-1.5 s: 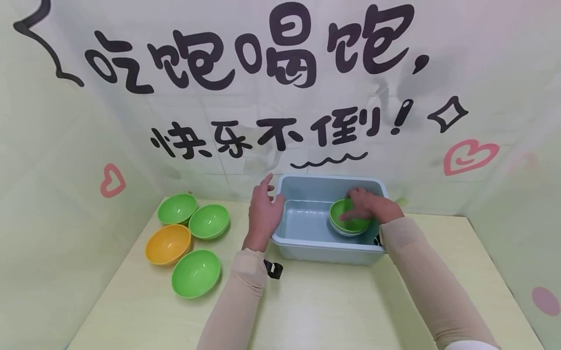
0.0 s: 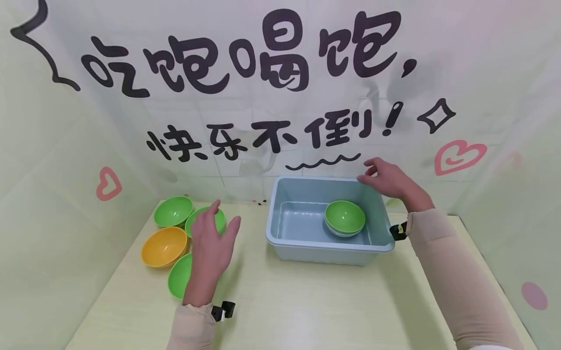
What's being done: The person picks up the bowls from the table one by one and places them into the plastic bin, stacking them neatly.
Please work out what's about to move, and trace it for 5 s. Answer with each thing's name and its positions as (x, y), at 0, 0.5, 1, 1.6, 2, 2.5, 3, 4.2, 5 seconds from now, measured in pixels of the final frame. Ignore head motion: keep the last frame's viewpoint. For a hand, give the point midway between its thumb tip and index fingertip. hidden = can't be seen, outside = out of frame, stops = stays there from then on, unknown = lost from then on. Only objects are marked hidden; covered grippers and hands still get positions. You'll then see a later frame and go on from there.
green plastic bowl: (188, 276) (188, 276) (188, 276) (188, 276) (188, 276) (194, 273) (194, 273) (206, 253) (234, 223)
left hand: (220, 209) (202, 230) (194, 245) (188, 259) (191, 261) (191, 265) (190, 265) (203, 247) (231, 220)
right hand: (353, 171) (365, 182) stops

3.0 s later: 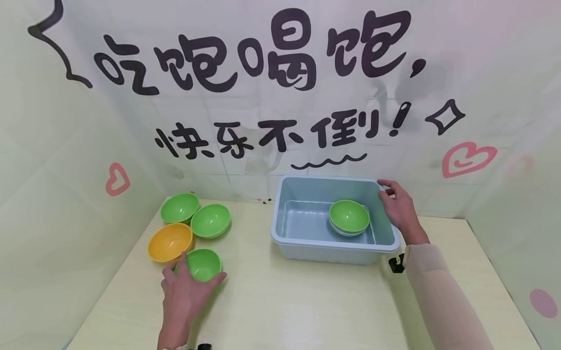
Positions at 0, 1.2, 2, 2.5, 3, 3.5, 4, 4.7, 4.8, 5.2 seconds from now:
green plastic bowl: (199, 269) (212, 250) (241, 221) (260, 205) (284, 191) (295, 176) (315, 171) (347, 177) (348, 178) (351, 184)
left hand: (196, 261) (209, 244) (236, 218) (254, 201) (278, 189) (288, 175) (307, 171) (339, 178) (341, 179) (345, 184)

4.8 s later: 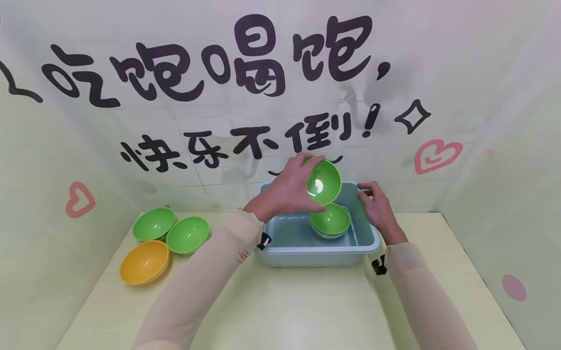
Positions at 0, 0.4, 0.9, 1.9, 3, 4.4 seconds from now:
green plastic bowl: (322, 183) (326, 188) (327, 194) (332, 202) (331, 213) (331, 218)
left hand: (317, 182) (322, 187) (323, 192) (327, 201) (327, 211) (321, 220)

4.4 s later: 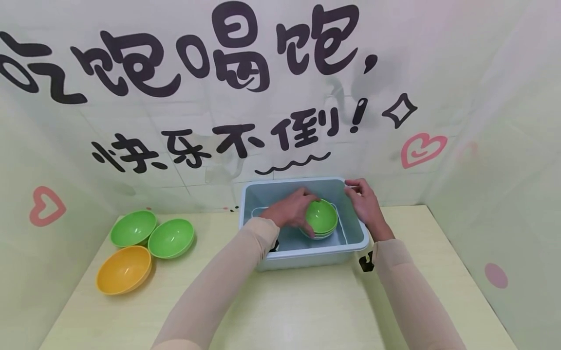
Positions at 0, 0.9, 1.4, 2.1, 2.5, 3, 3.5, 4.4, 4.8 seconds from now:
left hand: (309, 218) (307, 215) (308, 211) (303, 185) (284, 179) (256, 170) (222, 169) (184, 199) (178, 216)

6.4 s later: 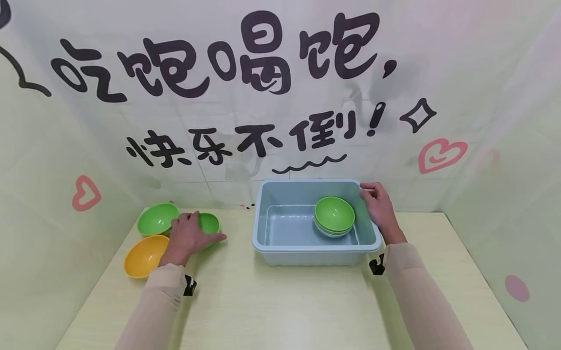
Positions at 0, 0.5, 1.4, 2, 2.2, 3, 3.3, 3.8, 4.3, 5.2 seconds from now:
green plastic bowl: (200, 229) (201, 229) (202, 226) (204, 219) (207, 217) (216, 188) (221, 175) (231, 168) (245, 164) (279, 162)
left hand: (203, 223) (204, 223) (204, 222) (204, 213) (206, 211) (216, 181) (221, 170) (232, 164) (246, 161) (280, 162)

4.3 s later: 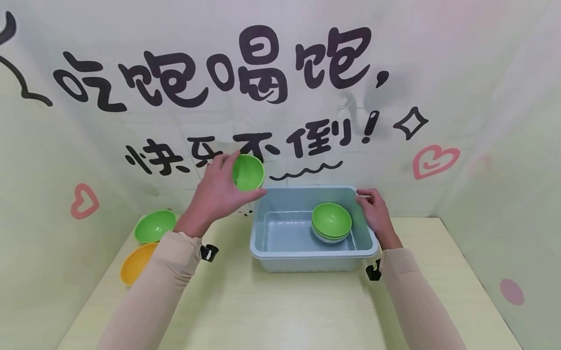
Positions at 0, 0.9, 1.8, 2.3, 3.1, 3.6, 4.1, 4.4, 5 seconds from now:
green plastic bowl: (246, 173) (278, 170) (303, 175) (319, 182) (333, 201) (334, 210) (333, 214) (332, 217) (328, 219)
left hand: (245, 169) (278, 169) (302, 175) (318, 183) (332, 202) (333, 211) (333, 216) (331, 218) (325, 221)

